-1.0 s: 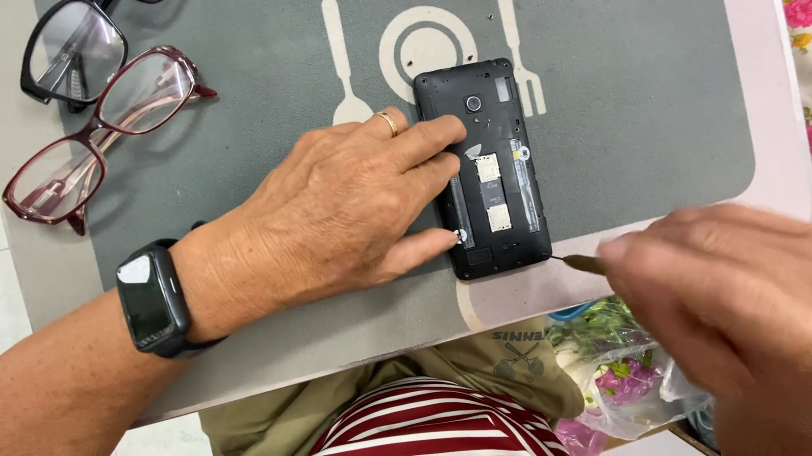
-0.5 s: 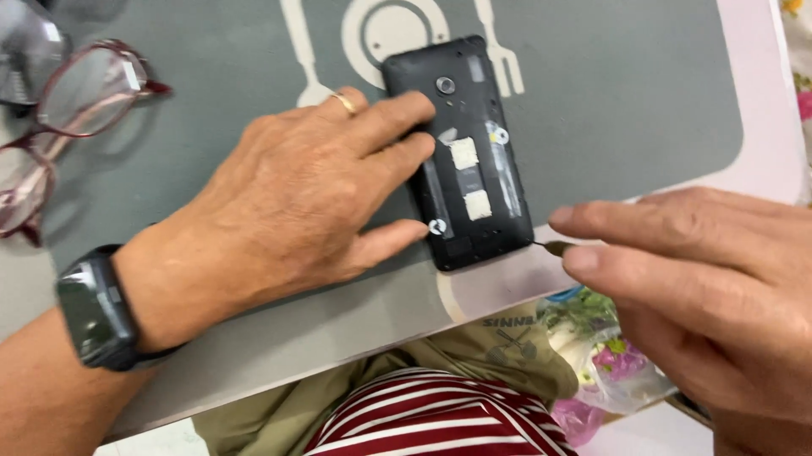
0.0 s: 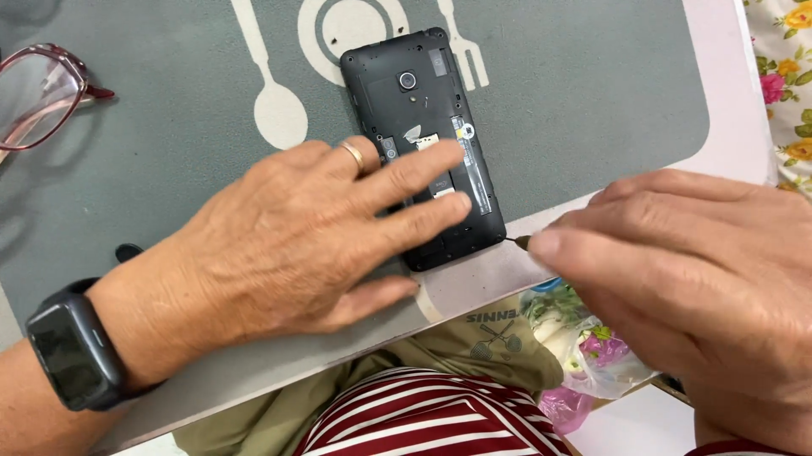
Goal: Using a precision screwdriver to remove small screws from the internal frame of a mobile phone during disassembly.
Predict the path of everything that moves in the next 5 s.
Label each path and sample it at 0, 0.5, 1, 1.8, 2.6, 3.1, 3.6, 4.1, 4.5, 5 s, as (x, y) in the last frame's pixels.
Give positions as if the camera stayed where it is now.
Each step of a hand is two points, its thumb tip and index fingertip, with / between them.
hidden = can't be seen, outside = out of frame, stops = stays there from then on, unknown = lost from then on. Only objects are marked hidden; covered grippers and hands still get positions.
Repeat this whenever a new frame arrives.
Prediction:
precision screwdriver: (523, 242) (509, 239) (514, 243) (522, 248) (528, 256) (510, 246) (523, 247) (516, 250) (511, 252) (544, 250)
left hand: (407, 284)/(456, 201) (413, 286)/(439, 209) (414, 285)/(431, 214) stops
right hand: (566, 250)/(545, 225) (561, 300)/(526, 266) (536, 277)/(509, 247) (530, 229)/(543, 213) (565, 287)/(505, 270) (559, 260)/(517, 249) (546, 244)/(532, 224) (532, 255)/(526, 233) (549, 282)/(520, 251) (546, 246)/(543, 213)

